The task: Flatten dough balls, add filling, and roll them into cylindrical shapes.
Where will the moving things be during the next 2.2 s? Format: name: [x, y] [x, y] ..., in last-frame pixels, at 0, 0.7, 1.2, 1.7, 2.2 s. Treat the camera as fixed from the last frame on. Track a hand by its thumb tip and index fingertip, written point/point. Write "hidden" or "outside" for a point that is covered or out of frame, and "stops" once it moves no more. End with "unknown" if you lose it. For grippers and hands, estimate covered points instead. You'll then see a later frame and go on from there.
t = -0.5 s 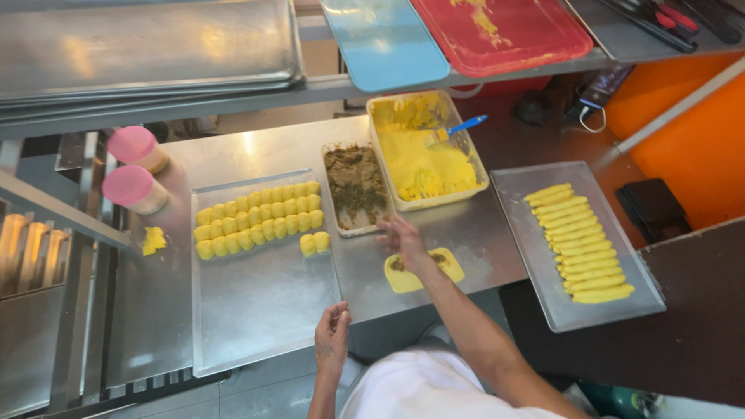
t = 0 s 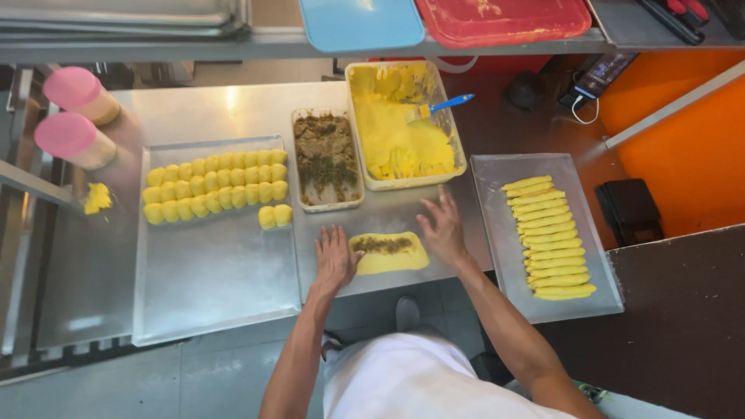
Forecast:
yellow dough piece with brown filling: [389, 253] [411, 252] [412, 254] [410, 251] [414, 259]
left hand: [362, 255]/[342, 231] [387, 264]/[366, 242] [402, 285]/[375, 260] [405, 301]/[386, 270] [408, 308]/[399, 277]
right hand: [419, 219]/[420, 205] [467, 237]/[461, 228] [450, 249]/[443, 242] [415, 272]/[393, 257] [435, 270]/[416, 256]

